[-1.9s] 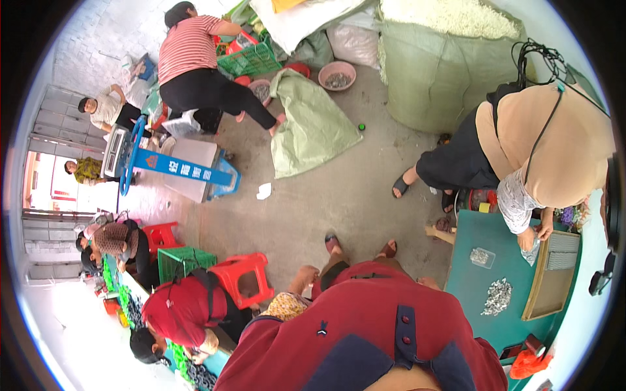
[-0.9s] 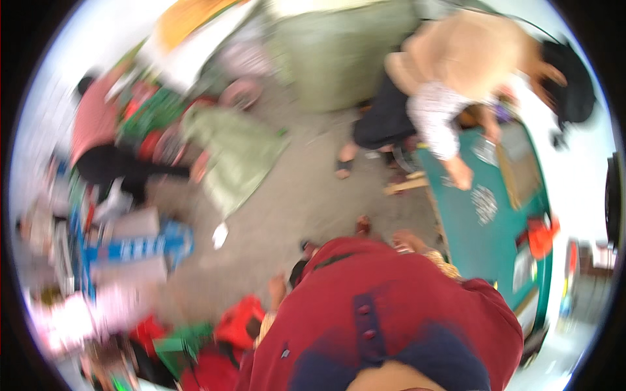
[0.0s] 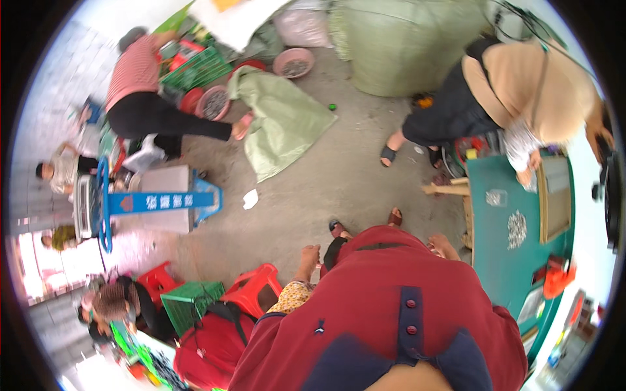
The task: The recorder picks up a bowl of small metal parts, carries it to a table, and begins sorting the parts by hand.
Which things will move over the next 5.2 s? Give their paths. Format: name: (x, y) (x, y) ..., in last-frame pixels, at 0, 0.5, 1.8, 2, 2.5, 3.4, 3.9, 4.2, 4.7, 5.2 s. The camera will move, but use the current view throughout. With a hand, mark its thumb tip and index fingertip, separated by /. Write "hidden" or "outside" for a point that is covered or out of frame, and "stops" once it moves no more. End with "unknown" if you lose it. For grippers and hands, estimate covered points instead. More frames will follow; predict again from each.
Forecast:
pink plastic bowl of small metal parts: (293, 64) (293, 64) (293, 64) (293, 64) (293, 64) (293, 64) (297, 71) (301, 70) (294, 58) (241, 40)
left hand: (319, 246)/(319, 251) (320, 257)/(317, 259) (273, 141)/(276, 144) (269, 143)/(273, 145) (319, 133)/(320, 138) (316, 129)/(318, 130) (316, 149)/(319, 151) (311, 147)/(314, 150) (293, 111)/(297, 114) (247, 60)/(254, 68)
right hand: (431, 239)/(428, 242) (428, 227)/(427, 229) (372, 92)/(375, 94) (339, 68)/(342, 71) (307, 44)/(311, 46) (304, 80)/(307, 82) (313, 73)/(315, 78) (319, 79)/(319, 79) (323, 63)/(324, 65) (272, 34)/(272, 39)

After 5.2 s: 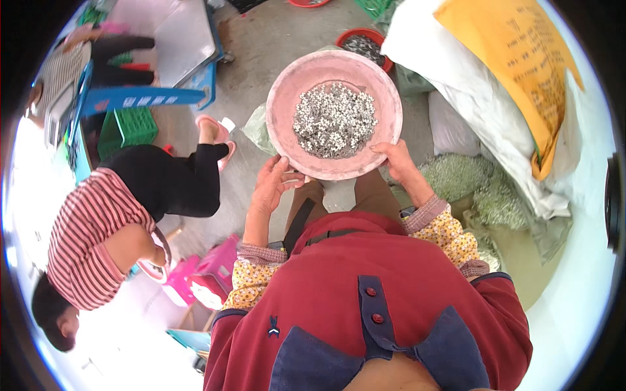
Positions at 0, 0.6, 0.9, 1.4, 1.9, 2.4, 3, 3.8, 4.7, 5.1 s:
pink plastic bowl of small metal parts: (334, 115) (329, 101) (320, 109) (323, 131) (329, 159) (321, 216) (278, 268) (268, 266) (269, 282) (267, 288)
left hand: (285, 159)/(290, 156) (308, 150)/(314, 152) (319, 157)/(326, 162) (346, 181)/(346, 180) (375, 199)/(373, 195) (385, 231)/(380, 225) (335, 313)/(322, 322) (303, 295)/(301, 291) (292, 344)/(278, 341) (286, 358)/(280, 351)
right hand: (378, 145)/(374, 140) (388, 119)/(382, 120) (386, 110)/(378, 107) (375, 100)/(367, 105) (361, 98)/(347, 106) (321, 120)/(310, 129) (277, 168)/(266, 175) (258, 189)/(253, 191) (258, 217)/(255, 211) (253, 233)/(253, 222)

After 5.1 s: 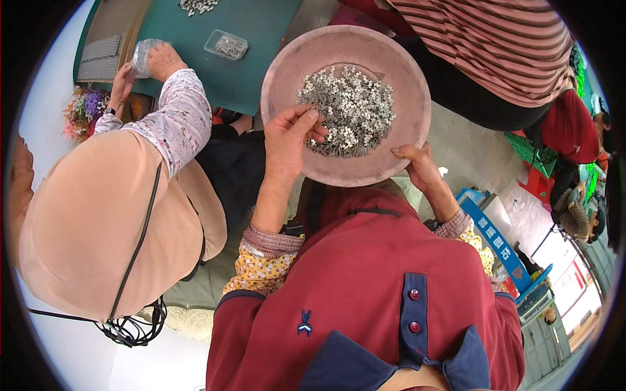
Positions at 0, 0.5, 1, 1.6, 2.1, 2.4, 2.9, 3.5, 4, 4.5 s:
pink plastic bowl of small metal parts: (345, 106) (342, 108) (346, 110) (351, 112) (345, 110) (348, 106) (349, 82) (352, 30) outside outside
left hand: (316, 117)/(316, 109) (316, 124)/(317, 111) (319, 133)/(317, 115) (326, 137)/(333, 126) (325, 127)/(333, 121) (321, 122)/(329, 116) (316, 81)/(316, 73) (311, 85)/(307, 83) (294, 114)/(295, 112) (305, 120)/(307, 119)

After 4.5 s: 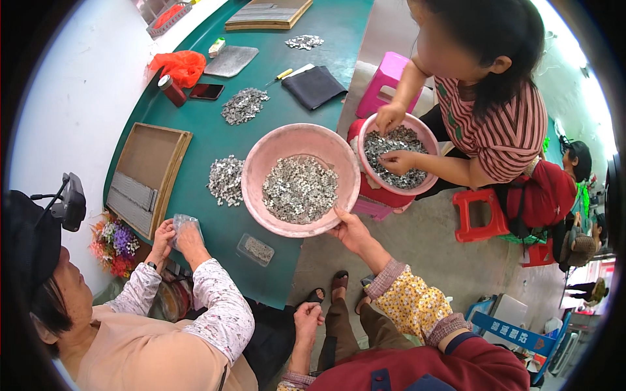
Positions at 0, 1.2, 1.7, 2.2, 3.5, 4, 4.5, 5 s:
left hand: (319, 307)/(320, 306) (318, 315)/(320, 314) (318, 308)/(320, 308) (301, 282)/(302, 280) (301, 209)/(301, 208) stops
right hand: (339, 207)/(329, 209) (329, 211)/(321, 214) (328, 204)/(318, 207) (324, 206)/(318, 209) (324, 219)/(318, 223) stops

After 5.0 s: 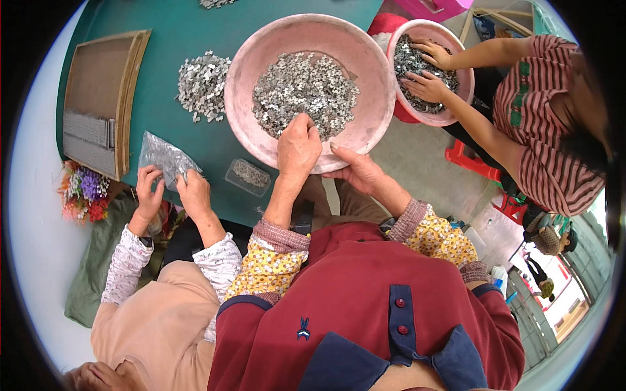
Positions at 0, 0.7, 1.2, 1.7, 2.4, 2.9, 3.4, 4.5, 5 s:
pink plastic bowl of small metal parts: (310, 93) (309, 99) (326, 113) (366, 158) (370, 162) (374, 165) (365, 164) (376, 165) (371, 161)
left hand: (310, 129)/(308, 129) (312, 132)/(310, 130) (202, 7)/(198, 25) outside (334, 4)/(332, 2) outside (219, 39)/(209, 35) (204, 79)/(187, 74) (216, 88)/(194, 83)
right hand: (336, 148)/(325, 146) (336, 154)/(324, 151) (362, 172)/(352, 171) (392, 210)/(386, 205) (391, 214)/(385, 211) (393, 214)/(387, 213) (390, 211)/(384, 208) stops

